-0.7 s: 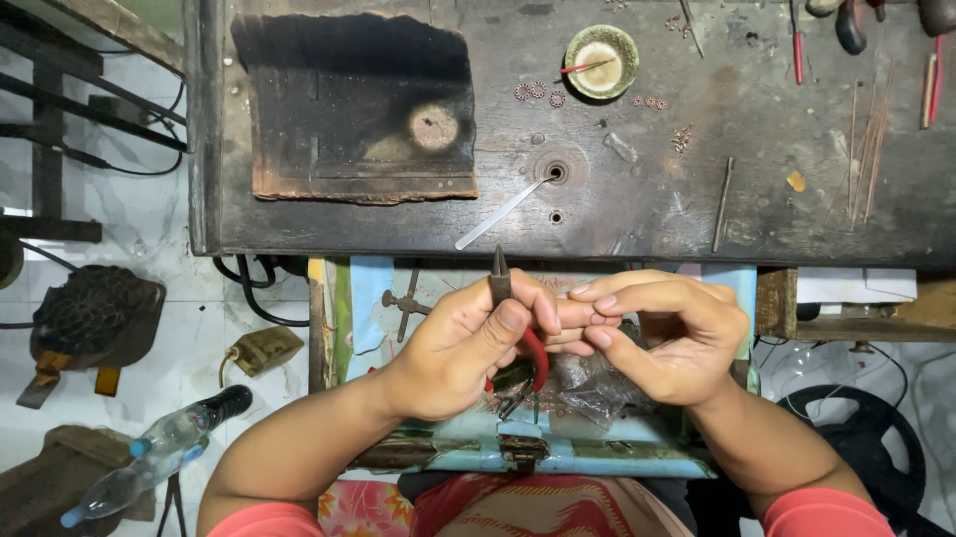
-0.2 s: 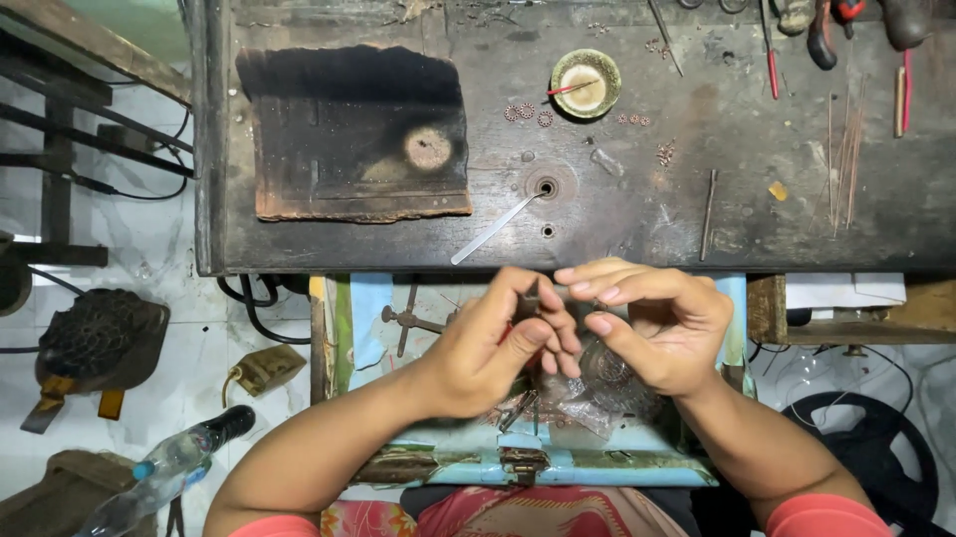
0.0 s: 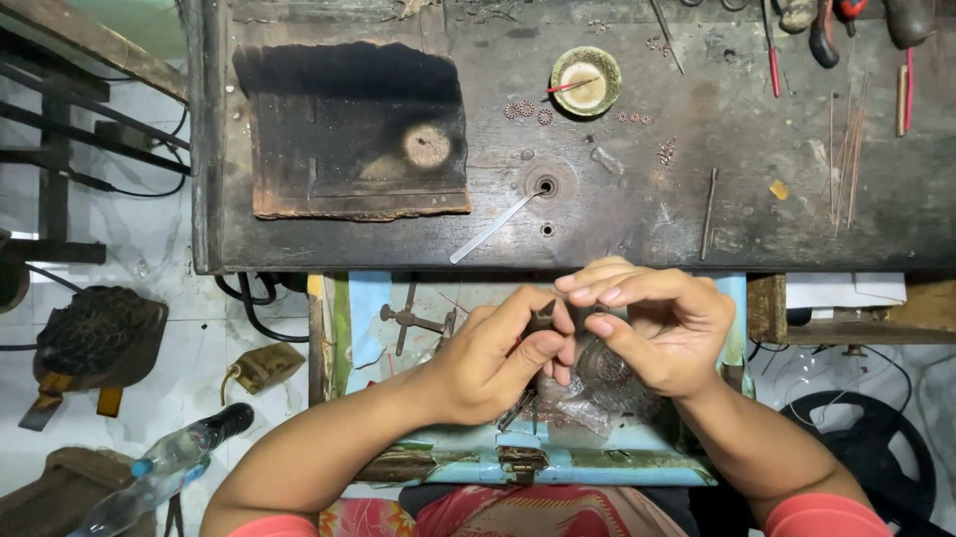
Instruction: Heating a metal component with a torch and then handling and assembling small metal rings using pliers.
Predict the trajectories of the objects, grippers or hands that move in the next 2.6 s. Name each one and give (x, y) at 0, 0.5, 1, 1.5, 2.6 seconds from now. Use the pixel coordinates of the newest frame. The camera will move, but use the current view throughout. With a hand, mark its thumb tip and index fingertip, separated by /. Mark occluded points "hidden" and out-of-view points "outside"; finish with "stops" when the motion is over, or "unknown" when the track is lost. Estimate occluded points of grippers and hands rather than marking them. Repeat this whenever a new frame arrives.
red-handled pliers: (539, 322) (512, 319) stops
left hand: (558, 335)/(573, 330) (549, 340)/(578, 306) (546, 340)/(583, 300) (550, 345)/(586, 306) (547, 348)/(588, 307)

